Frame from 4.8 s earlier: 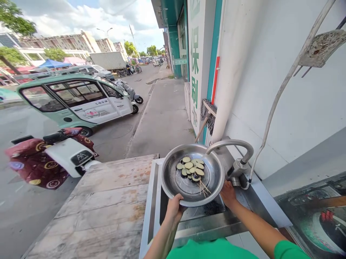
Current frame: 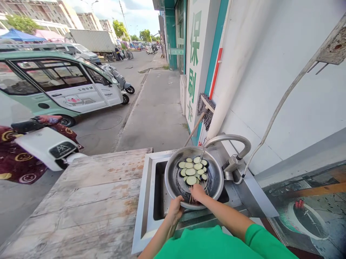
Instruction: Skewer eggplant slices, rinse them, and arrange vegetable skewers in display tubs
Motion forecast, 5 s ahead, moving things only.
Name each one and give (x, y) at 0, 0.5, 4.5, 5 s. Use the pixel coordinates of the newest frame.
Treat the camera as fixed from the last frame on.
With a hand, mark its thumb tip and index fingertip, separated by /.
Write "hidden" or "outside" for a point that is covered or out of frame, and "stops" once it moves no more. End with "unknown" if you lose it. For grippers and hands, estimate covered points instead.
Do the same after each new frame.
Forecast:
bunch of eggplant slice skewers: (193, 170) (192, 172) hidden (190, 177)

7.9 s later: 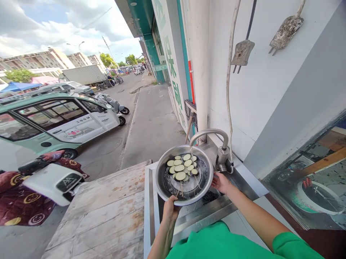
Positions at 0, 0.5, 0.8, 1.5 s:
round steel basin: (184, 175) (178, 177) (173, 180) (181, 183)
left hand: (177, 199)/(172, 200) (172, 199)/(169, 199) (169, 203)/(165, 200) (170, 205)/(166, 205)
right hand: (212, 174)/(213, 174) (216, 169)/(214, 170) (220, 165)/(216, 165) (223, 170)/(224, 166)

